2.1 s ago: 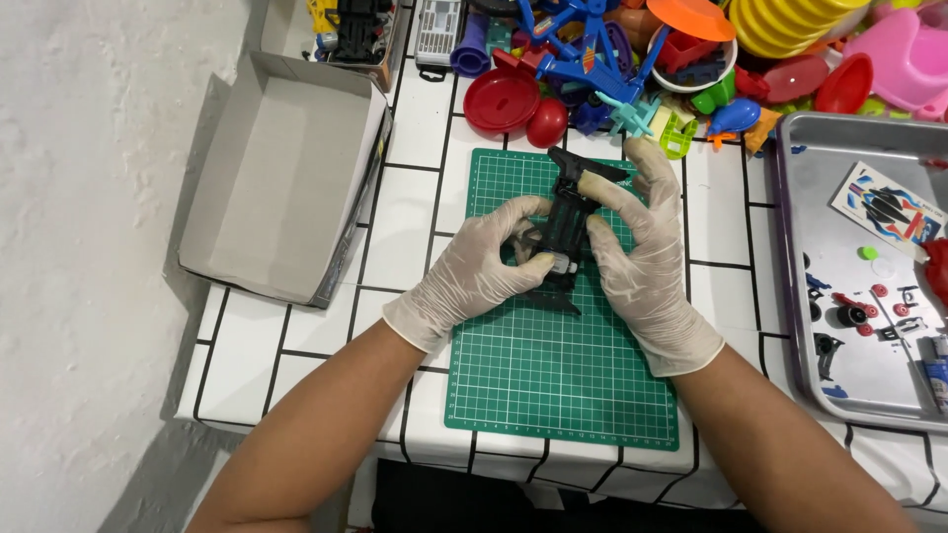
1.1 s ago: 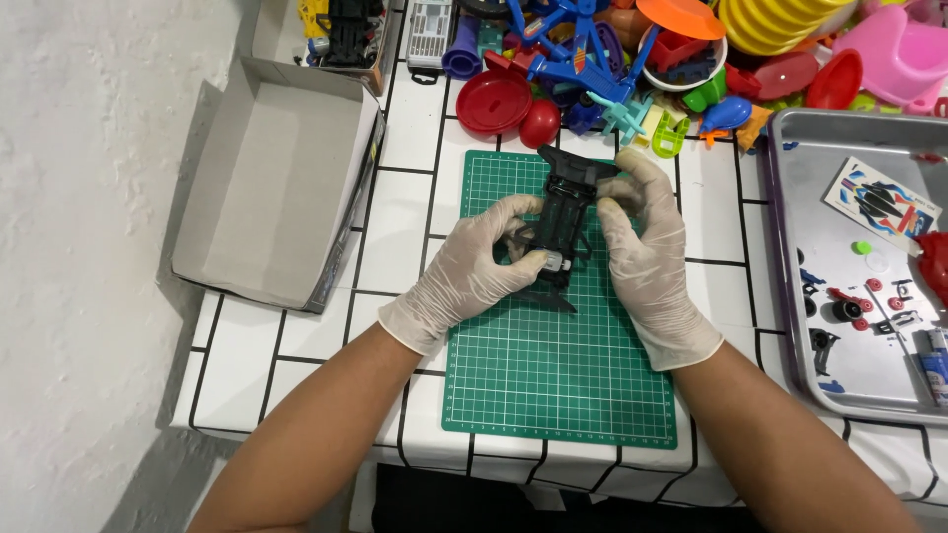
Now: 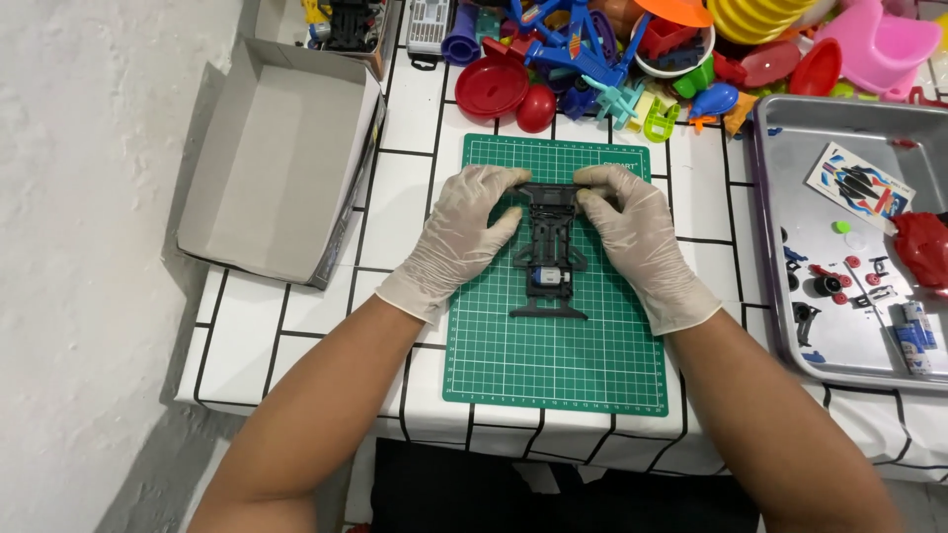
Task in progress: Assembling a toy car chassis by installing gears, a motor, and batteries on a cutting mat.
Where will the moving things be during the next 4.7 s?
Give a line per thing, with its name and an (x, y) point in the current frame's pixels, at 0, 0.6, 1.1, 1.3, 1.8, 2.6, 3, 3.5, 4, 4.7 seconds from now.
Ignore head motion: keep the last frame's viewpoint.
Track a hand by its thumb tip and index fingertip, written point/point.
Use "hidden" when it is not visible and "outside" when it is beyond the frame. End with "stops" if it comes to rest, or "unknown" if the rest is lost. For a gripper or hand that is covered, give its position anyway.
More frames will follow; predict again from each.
left hand: (518, 211)/(529, 178) (514, 208)/(521, 198) (511, 207)/(523, 194) (512, 201)/(524, 186) (526, 203)/(515, 158) (545, 214)/(528, 150) (542, 214)/(534, 168) (530, 200)/(528, 180) (715, 281)/(730, 267) (805, 255)/(833, 246)
right hand: (578, 196)/(573, 176) (575, 208)/(568, 194) (579, 209)/(569, 195) (583, 200)/(576, 186) (587, 198)/(584, 199) (659, 157)/(644, 198) (714, 158)/(693, 167) (894, 218)/(894, 204) (827, 328)/(828, 292) (844, 296)/(836, 265)

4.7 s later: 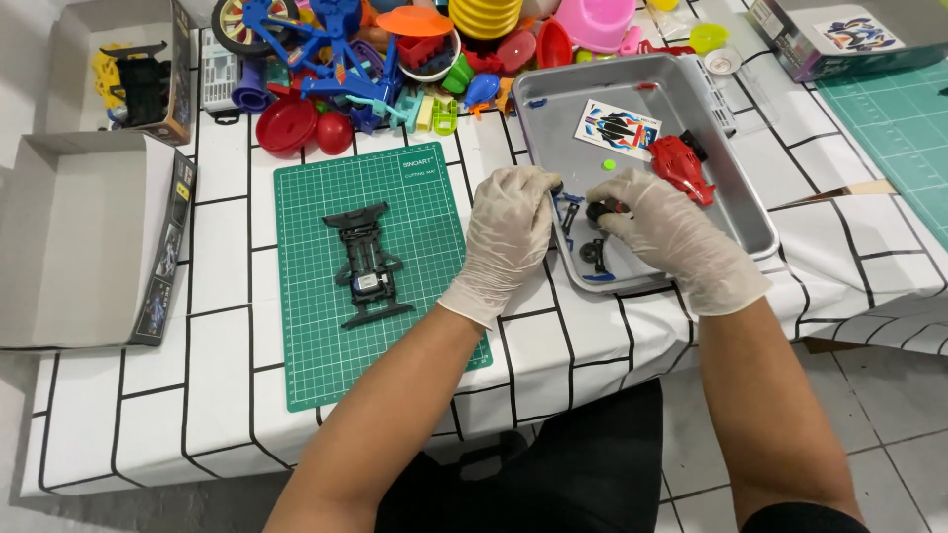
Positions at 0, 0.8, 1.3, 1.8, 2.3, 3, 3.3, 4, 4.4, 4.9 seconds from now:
red toy car body shell: (680, 167) (673, 160) (615, 191) stops
small black plastic gear cover: (693, 145) (693, 145) (693, 145) (686, 143) (594, 176) (356, 182) (311, 191) (338, 220) stops
left hand: (543, 195)/(558, 183) (553, 197)/(566, 182) (552, 196)/(564, 181) (552, 194)/(565, 182) (572, 198)/(568, 154) (342, 186)/(338, 172) (295, 196)/(292, 186) (327, 231)/(329, 220) (333, 235)/(336, 226) (333, 236)/(330, 226)
right hand: (601, 221)/(588, 197) (676, 184)/(699, 178) (709, 154)/(705, 144) (704, 126)/(733, 117) (607, 177)/(599, 166) (403, 199)/(399, 135) (322, 204)/(309, 173) (355, 227)/(343, 208) (359, 232)/(346, 213) (361, 233)/(348, 215)

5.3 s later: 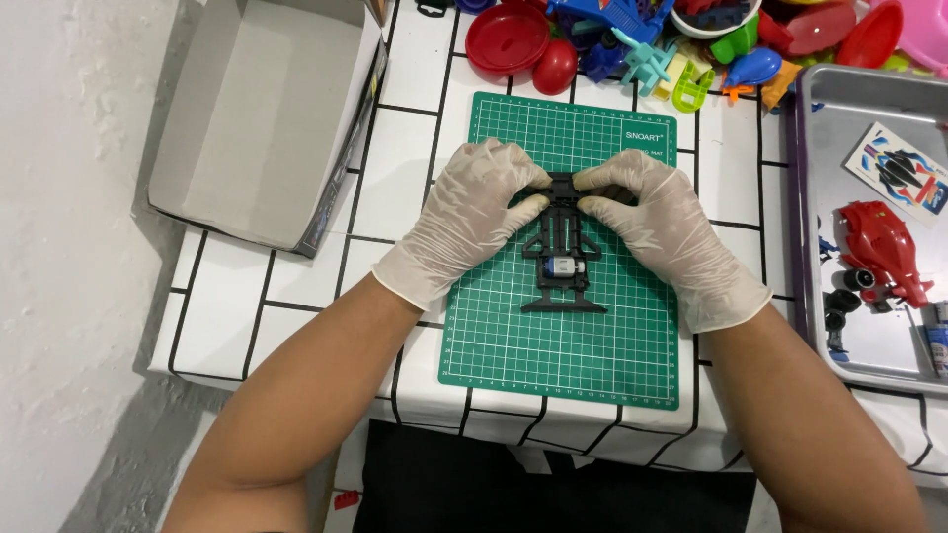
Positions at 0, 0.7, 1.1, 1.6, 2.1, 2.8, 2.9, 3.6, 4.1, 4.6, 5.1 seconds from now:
black toy car chassis with motor: (563, 244) (561, 241) (564, 239) (565, 239) (565, 237) (565, 203) (565, 201) (564, 200) (565, 202) (574, 197) (574, 200)
small black plastic gear cover: (563, 187) (562, 185) (560, 186) (562, 187) (562, 184) (578, 151) (578, 149) (577, 149) (579, 151) (591, 163) (590, 167)
left hand: (547, 198)/(545, 186) (544, 197)/(540, 185) (546, 196)/(539, 188) (544, 189)/(522, 201) (545, 190)/(523, 202) (567, 152)/(561, 151) (569, 154)/(564, 152) (566, 151)/(563, 157) (566, 154)/(562, 161) (570, 165)/(565, 161) (566, 170)/(561, 160)
right hand: (580, 202)/(574, 179) (579, 197)/(573, 179) (578, 197)/(572, 179) (581, 198)/(582, 179) (577, 195)/(584, 179) (592, 169)/(608, 149) (591, 169)/(606, 145) (594, 171)/(601, 153) (592, 174)/(600, 160) (604, 183)/(617, 165) (603, 184)/(614, 167)

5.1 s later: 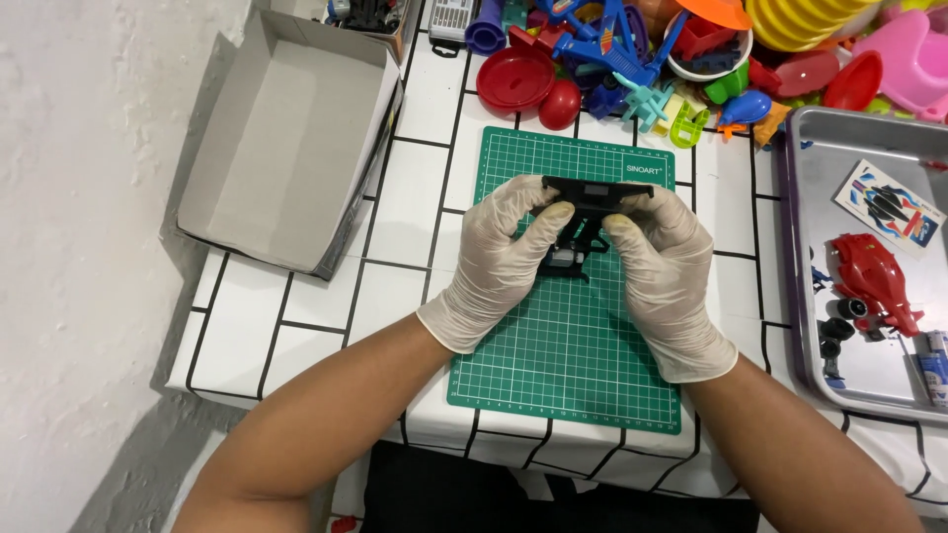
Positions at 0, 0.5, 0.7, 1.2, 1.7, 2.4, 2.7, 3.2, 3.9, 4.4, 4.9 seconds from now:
small black plastic gear cover: (592, 201) (596, 196) (596, 198) (600, 194) (580, 185) (584, 202) (587, 203) (586, 202) (579, 198) stops
left hand: (571, 205)/(566, 196) (567, 203)/(562, 194) (569, 201)/(564, 192) (577, 208)/(575, 191) (568, 192)/(571, 188) (577, 202)/(569, 206) (580, 205)/(570, 207) (584, 202)/(579, 217) (566, 196)/(576, 209) stops
right hand: (605, 217)/(614, 201) (608, 221)/(614, 204) (610, 222)/(614, 204) (623, 209)/(626, 192) (599, 195)/(583, 189) (579, 222)/(589, 170) (587, 221)/(589, 170) (597, 218)/(589, 172) (598, 215)/(587, 199) stops

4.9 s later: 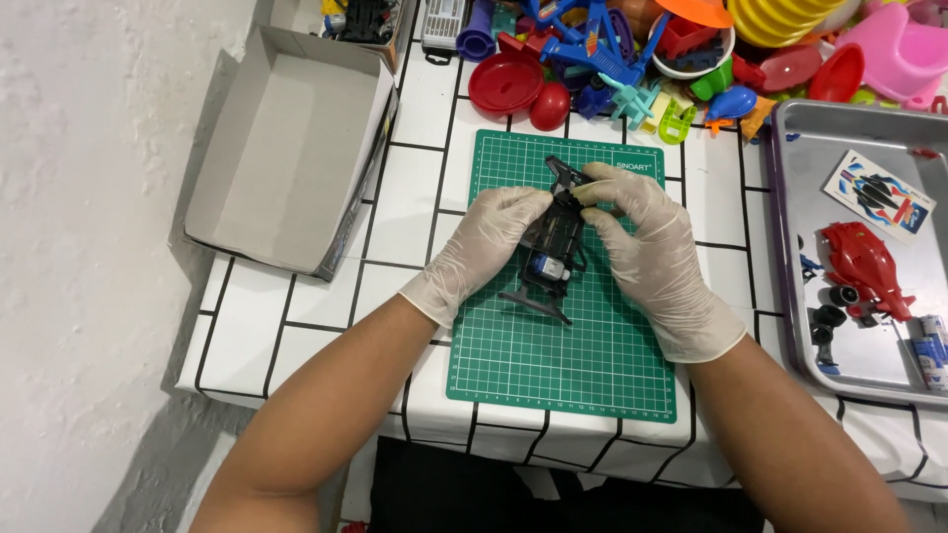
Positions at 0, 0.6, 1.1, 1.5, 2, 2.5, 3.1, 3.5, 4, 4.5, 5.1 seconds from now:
small black plastic gear cover: (567, 195) (571, 194) (573, 197) (568, 195) (576, 202) stops
left hand: (560, 199)/(570, 205) (562, 196)/(570, 199) (568, 193)/(573, 199) (562, 189)/(564, 208) (563, 196)/(559, 226) (572, 198)/(563, 232) (569, 200)/(556, 236) (569, 200)/(559, 233) (573, 205)/(567, 230) (559, 195)/(552, 225) (566, 199)/(559, 228)
right hand: (580, 210)/(578, 199) (581, 210)/(582, 189) (578, 213)/(580, 179) (582, 214)/(572, 200) (574, 219)/(572, 186) (585, 218)/(575, 172) (574, 222)/(573, 177) (576, 221)/(572, 178) (579, 222)/(573, 180) (597, 220)/(581, 167) (586, 224)/(574, 169)

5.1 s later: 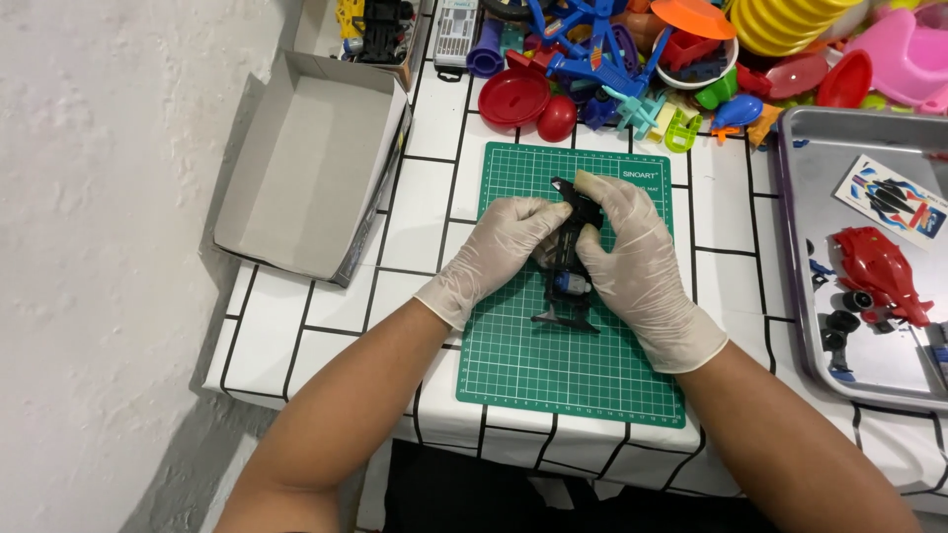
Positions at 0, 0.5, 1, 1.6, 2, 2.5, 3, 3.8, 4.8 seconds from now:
black toy car chassis with motor: (567, 253) (560, 231) (555, 224) (551, 223) (556, 222) (562, 215) stops
small black plastic gear cover: (585, 212) (562, 188) (552, 179) (553, 183) (560, 180) (565, 172) (558, 178) (569, 182) (570, 179)
left hand: (571, 206)/(565, 235) (542, 188)/(539, 215) (539, 181)/(529, 220) (544, 178)/(547, 200) (549, 172)/(555, 182) (559, 182)/(567, 171) (557, 188)/(563, 182) (554, 192)/(565, 198) (558, 191)/(566, 185)
right hand: (591, 230)/(577, 176) (619, 190)/(609, 172) (576, 216)/(575, 217) (560, 239)/(570, 233) (568, 226)/(575, 236) (575, 218)/(585, 230) (635, 178)/(630, 208) outside outside/(946, 301)

